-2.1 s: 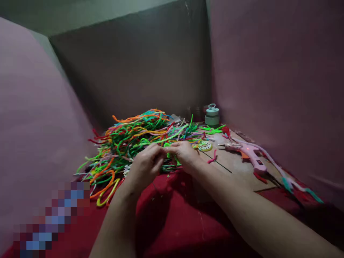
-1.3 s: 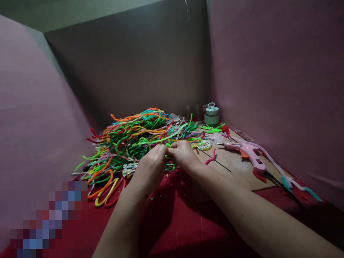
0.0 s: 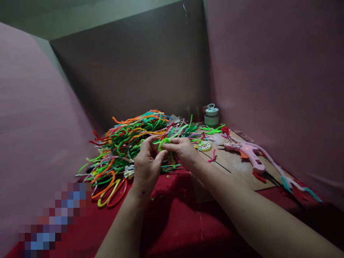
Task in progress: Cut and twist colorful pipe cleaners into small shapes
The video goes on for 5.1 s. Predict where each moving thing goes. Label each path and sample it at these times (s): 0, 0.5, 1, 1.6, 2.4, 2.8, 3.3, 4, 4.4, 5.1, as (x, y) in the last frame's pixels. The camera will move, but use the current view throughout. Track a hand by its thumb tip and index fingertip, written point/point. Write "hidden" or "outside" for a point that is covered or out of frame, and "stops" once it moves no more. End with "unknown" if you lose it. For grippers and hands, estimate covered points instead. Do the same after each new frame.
lime green pipe cleaner: (163, 143) (165, 143) (165, 145) (168, 148) (168, 149) (169, 152) (159, 144) stops
left hand: (165, 151)/(158, 138) (170, 154)/(160, 135) (170, 152)/(163, 138) (171, 160)/(170, 151) (170, 152)/(168, 155) (172, 159)/(169, 158) (160, 151)/(156, 150) (164, 150)/(161, 149) stops
right hand: (162, 146)/(165, 151) (164, 144)/(166, 148) (165, 147)/(167, 146) (164, 147)/(171, 147) (166, 142)/(168, 147) (167, 145)/(170, 142) (161, 152)/(166, 154) (161, 146)/(161, 148) (163, 146)/(162, 149) (165, 148)/(163, 152)

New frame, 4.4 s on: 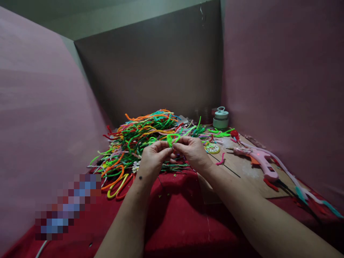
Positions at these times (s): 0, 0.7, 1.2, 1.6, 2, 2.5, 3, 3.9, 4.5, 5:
left hand: (177, 149)/(174, 147) (176, 149)/(173, 147) (177, 149)/(175, 146) (177, 148)/(174, 146) (176, 149)/(174, 146) (174, 149)/(172, 147) (173, 148)/(175, 144) (175, 148)/(177, 145) (174, 152)/(171, 151) (168, 153)/(168, 152)

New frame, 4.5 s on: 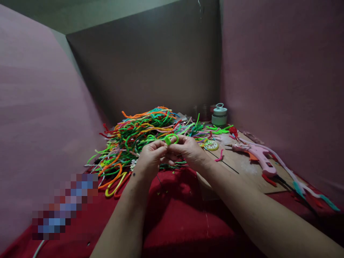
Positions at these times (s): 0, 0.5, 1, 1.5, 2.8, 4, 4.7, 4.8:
lime green pipe cleaner: (169, 140) (169, 142) (170, 140) (170, 140) (176, 148) (171, 148) stops
left hand: (172, 149)/(169, 149) (166, 150)/(165, 150) (165, 152)/(163, 151) (162, 141)/(161, 138) (174, 153)/(168, 161) (176, 154)/(169, 160) stops
right hand: (170, 148)/(172, 145) (171, 148)/(171, 148) (171, 145)/(174, 146) (173, 147)/(175, 147) (174, 137)/(175, 137) (171, 142)/(173, 138) (171, 140)/(173, 145) (171, 141)/(173, 145)

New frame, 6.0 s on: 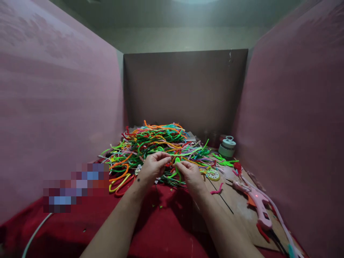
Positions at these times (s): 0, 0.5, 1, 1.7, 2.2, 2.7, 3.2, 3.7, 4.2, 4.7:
lime green pipe cleaner: (177, 162) (171, 166) (170, 166) (171, 162) (177, 158) (177, 159) (177, 159) (177, 159) (176, 160) (176, 162)
left hand: (174, 159)/(172, 158) (171, 160)/(171, 165) (173, 160)/(170, 167) (177, 165)/(171, 170) (176, 169)/(175, 172) (173, 167)/(176, 169) (174, 166)/(177, 169) (175, 166)/(176, 171) (177, 165)/(177, 160) (178, 160)/(177, 164)
right hand: (176, 163)/(174, 169) (170, 168)/(169, 176) unknown

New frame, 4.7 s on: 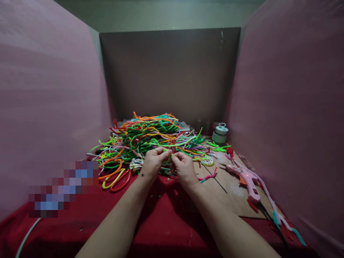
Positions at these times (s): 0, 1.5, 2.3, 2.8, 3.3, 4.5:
lime green pipe cleaner: (170, 153) (178, 149) (184, 146) (184, 147) (182, 148) (182, 149)
left hand: (173, 151)/(172, 155) (174, 155)/(174, 160) (181, 159)/(179, 162) (184, 159)/(180, 163) (174, 154)/(174, 156) (93, 202)/(97, 217)
right hand: (172, 156)/(172, 161) (174, 153)/(177, 156) (179, 149)/(183, 151) (181, 148)/(184, 152) (179, 149)/(182, 155) (180, 151)/(182, 154)

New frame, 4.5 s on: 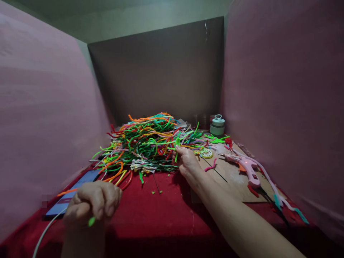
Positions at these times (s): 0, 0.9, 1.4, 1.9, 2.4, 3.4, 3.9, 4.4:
lime green pipe cleaner: (177, 144) (166, 148) (163, 153) (165, 151) (171, 147) (172, 150) stops
left hand: (89, 200)/(97, 215) (167, 146)/(168, 147) (166, 150)/(165, 154) (165, 150)/(164, 155) (162, 149)/(162, 149) (168, 156)/(169, 154) (166, 155)/(169, 157) (166, 152)/(167, 159)
right hand: (175, 146)/(178, 149) (166, 154)/(167, 158) (163, 160)/(165, 162) (165, 157)/(168, 160) (169, 152)/(170, 151) (169, 154)/(170, 156) (170, 154)/(172, 157) (168, 153)/(166, 154)

